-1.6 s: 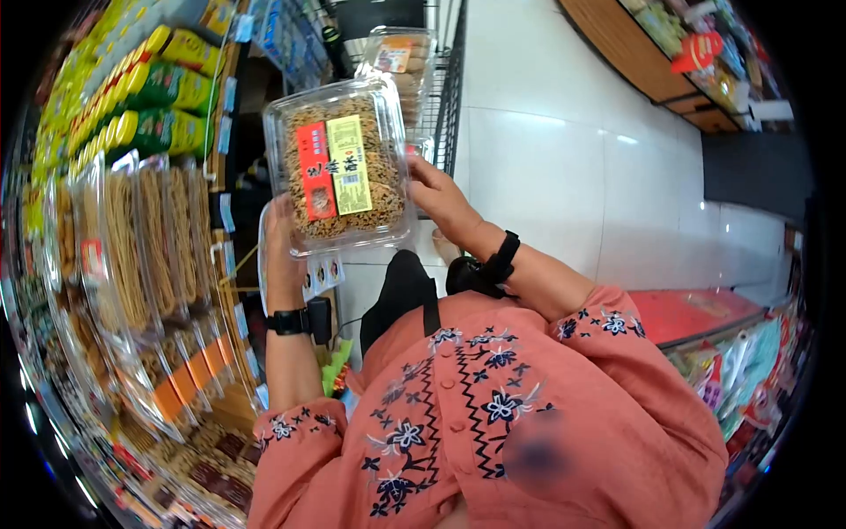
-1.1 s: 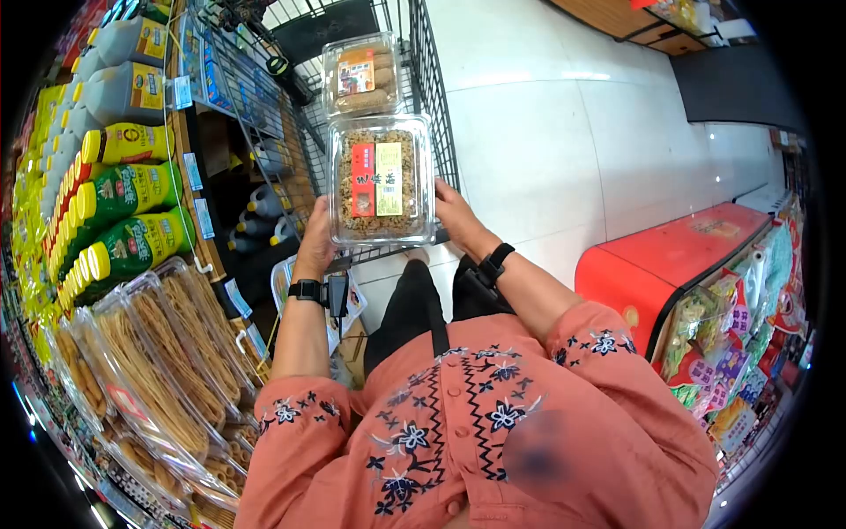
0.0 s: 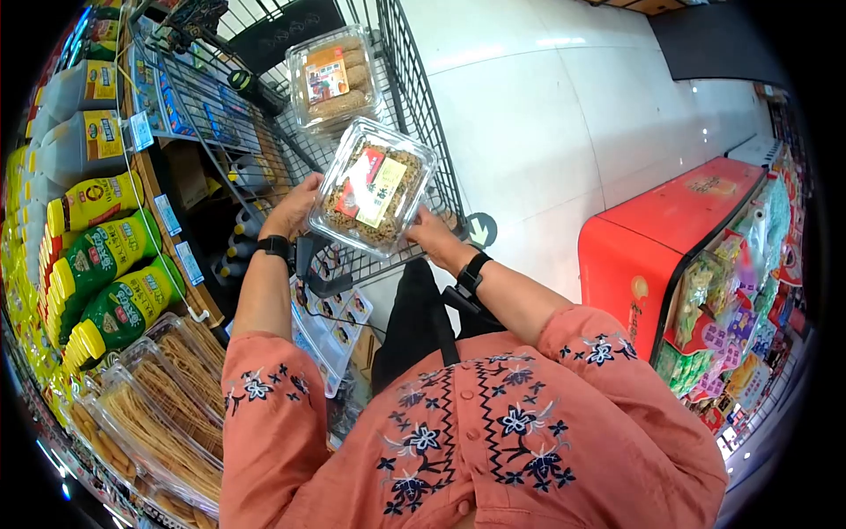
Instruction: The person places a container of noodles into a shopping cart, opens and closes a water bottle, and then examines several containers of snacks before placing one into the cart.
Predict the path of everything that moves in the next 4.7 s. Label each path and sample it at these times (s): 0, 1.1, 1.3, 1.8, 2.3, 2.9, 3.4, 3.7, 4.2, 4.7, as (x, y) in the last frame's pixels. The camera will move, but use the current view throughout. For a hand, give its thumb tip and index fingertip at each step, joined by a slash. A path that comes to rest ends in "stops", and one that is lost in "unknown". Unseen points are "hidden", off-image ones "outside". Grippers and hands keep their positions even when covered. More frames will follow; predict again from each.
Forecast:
clear box of sesame crisps: (373, 186) (373, 185) (376, 185) (374, 187) (372, 192) (381, 213) (375, 212) (373, 213) (378, 287) (362, 457)
black wire shopping cart: (330, 132) (330, 132) (330, 132) (343, 138) (339, 138) (345, 152) stops
left hand: (335, 190)/(334, 185) (320, 171)/(327, 172) (327, 181)/(325, 174) (333, 201)/(301, 186) (328, 229)/(328, 234) (349, 253)/(346, 259) (350, 259)/(343, 262) (349, 265)/(344, 268) (340, 347)/(337, 345) (345, 488)/(340, 483)
right hand: (398, 228)/(397, 210) (469, 195)/(474, 186) (457, 206)/(467, 196) (455, 210)/(460, 200) (457, 218)/(459, 207) (443, 183)/(440, 174) (415, 174)/(420, 168) (409, 173)/(420, 167) (429, 217)/(431, 215) (390, 413)/(408, 397)

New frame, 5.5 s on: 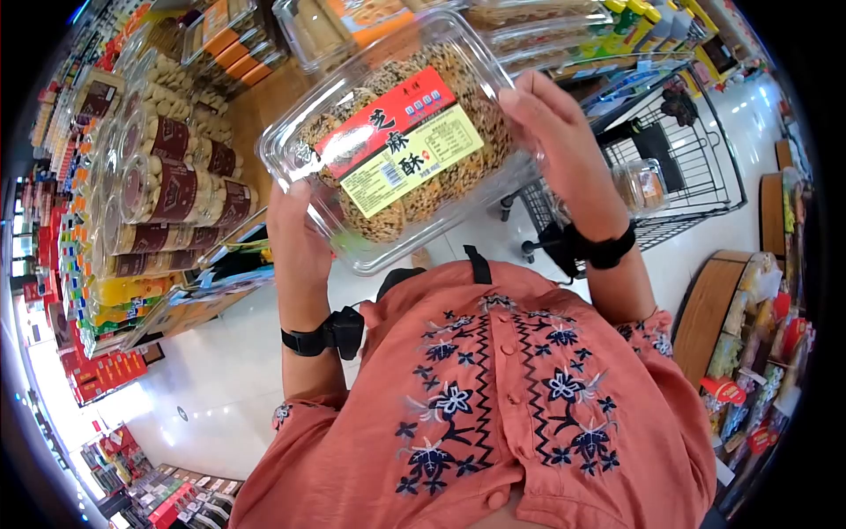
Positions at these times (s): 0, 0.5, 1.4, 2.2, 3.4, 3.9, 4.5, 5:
clear box of sesame crisps: (399, 142) (335, 130) (315, 126) (287, 182) (278, 136) (282, 143) (289, 145) (291, 149)
left hand: (294, 180)/(307, 153) (260, 202)/(272, 168) (258, 204)/(261, 176) (238, 211)/(258, 195) (258, 180)/(272, 174) (259, 193)/(265, 188) (262, 194)/(256, 182) (256, 192)/(247, 183)
right hand: (509, 96)/(519, 118) (369, 22)/(379, 40) (327, 15)/(345, 30) (331, 143)/(332, 130) (297, 135)/(298, 142) (302, 156)/(310, 169) (337, 156)/(339, 154) (362, 156)/(361, 163)

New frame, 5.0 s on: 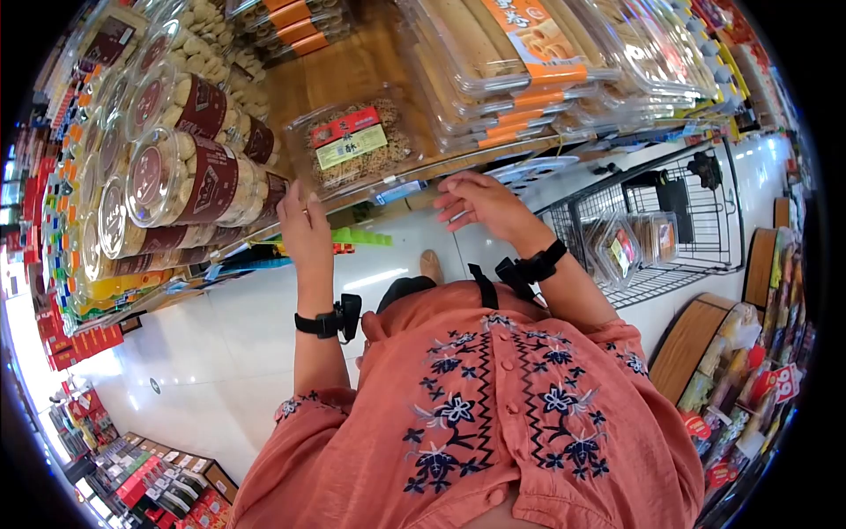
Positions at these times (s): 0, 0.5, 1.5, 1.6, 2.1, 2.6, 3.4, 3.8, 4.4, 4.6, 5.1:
clear box of sesame crisps: (615, 249) (615, 249) (617, 253) (617, 253) (625, 259) (655, 261) (652, 237) (646, 229) (641, 232) (649, 223) (652, 222)
left hand: (309, 196)/(295, 181) (506, 237)/(499, 221) (607, 255)/(594, 241) (609, 257)/(594, 243) (612, 252)/(595, 242) (660, 234)/(640, 215) (642, 243)/(625, 215) (627, 229)/(609, 198) (633, 199)/(617, 181) (631, 194)/(614, 172) (639, 224)/(614, 185)
right hand: (452, 184)/(443, 188) (590, 218)/(579, 218) (611, 271)/(606, 268) (610, 270)/(606, 267) (626, 280)/(619, 272) (669, 291)/(661, 283) (684, 263)/(674, 260) (686, 257)/(676, 250) (693, 258)/(676, 238) (695, 260)/(682, 234) (692, 265)/(685, 236)

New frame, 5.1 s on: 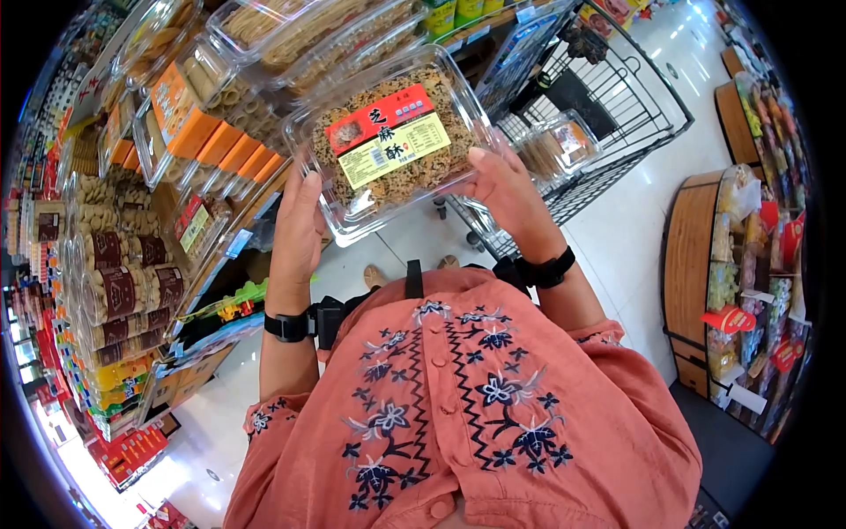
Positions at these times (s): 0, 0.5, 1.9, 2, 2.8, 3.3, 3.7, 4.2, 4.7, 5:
clear box of sesame crisps: (390, 143) (394, 145) (302, 208) (282, 224) (217, 267) (191, 271) (160, 266) (156, 266) (155, 259) (160, 254)
left hand: (311, 171)/(310, 147) (314, 174)/(317, 152) (234, 254)/(244, 229) (221, 263)/(233, 235) (202, 315)/(212, 289) (159, 329)/(160, 309) (125, 331)/(122, 309) (123, 328)/(122, 306) (115, 317)/(117, 295) (122, 306)/(122, 286)
right hand: (477, 150)/(461, 124) (487, 149)/(466, 129) (381, 202)/(356, 168) (351, 212)/(326, 180) (201, 282)/(186, 258) (205, 243)/(208, 227) (174, 233)/(174, 210) (165, 233)/(164, 217) (168, 227)/(170, 211) (174, 228)/(178, 211)

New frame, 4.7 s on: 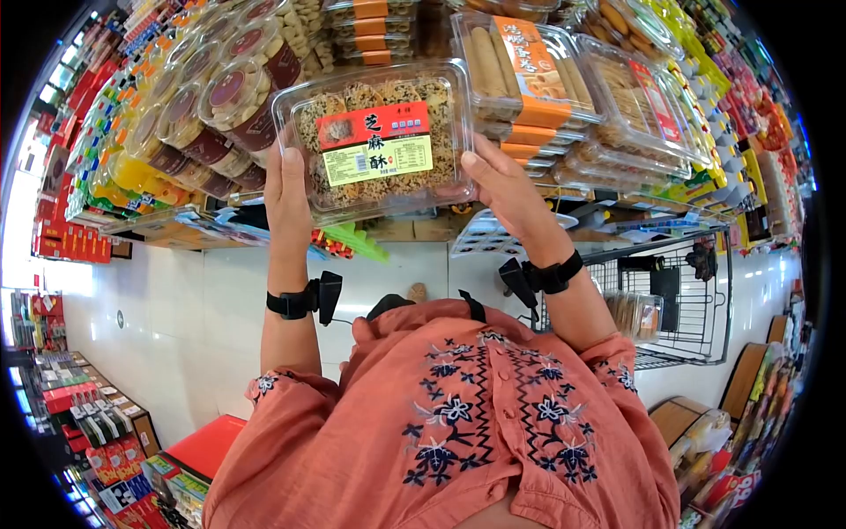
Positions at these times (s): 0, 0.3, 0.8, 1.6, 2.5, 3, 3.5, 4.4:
clear box of sesame crisps: (377, 143) (373, 142) (378, 179) (378, 136) stops
black wire shopping cart: (641, 303) (641, 303) (641, 303) (641, 303) (641, 303) (641, 303) (641, 303) (618, 321)
left hand: (286, 147)/(294, 124) (289, 142)/(297, 122) (309, 174)/(320, 170) (319, 141)/(328, 138) (330, 161)/(324, 148) (336, 158)/(323, 140) (335, 157)/(330, 142) (395, 220)/(390, 207)
right hand: (468, 153)/(452, 131) (457, 154)/(448, 136) (446, 193)/(441, 179) (430, 154)/(431, 146) (422, 162)/(433, 149) (424, 164)/(440, 138) (480, 220)/(476, 212) (549, 329)/(550, 332)

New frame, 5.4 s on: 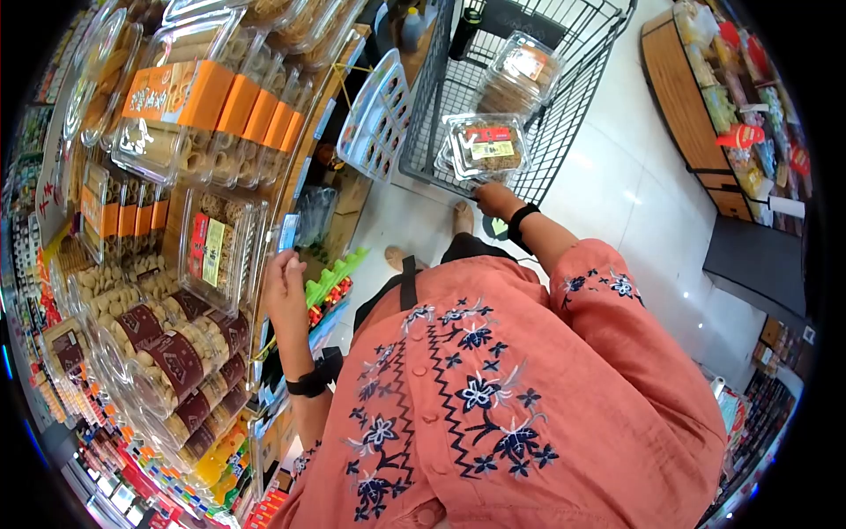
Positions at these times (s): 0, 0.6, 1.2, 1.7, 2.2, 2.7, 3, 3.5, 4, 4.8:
clear box of sesame crisps: (486, 145) (466, 179) (463, 180) (459, 180) (462, 171) (375, 167) (307, 212) (212, 274) (165, 296) (176, 305)
black wire shopping cart: (509, 99) (490, 99) stops
left hand: (294, 261)/(293, 252) (323, 274)/(318, 264) (329, 267)/(323, 259) (331, 261)/(325, 254) (329, 239)/(328, 227) (283, 227)/(286, 188) (230, 286)/(241, 250) (142, 373)/(163, 323) (111, 414)/(128, 361) (142, 432)/(128, 367)
right hand: (483, 202)/(481, 202) (480, 200)/(481, 203) (492, 192)/(503, 190) (493, 186)/(496, 187) (520, 184)/(511, 177) (484, 173)/(493, 179) (407, 206)/(424, 202) (185, 245)/(192, 205) (96, 301)/(150, 292) (198, 366)/(146, 268)

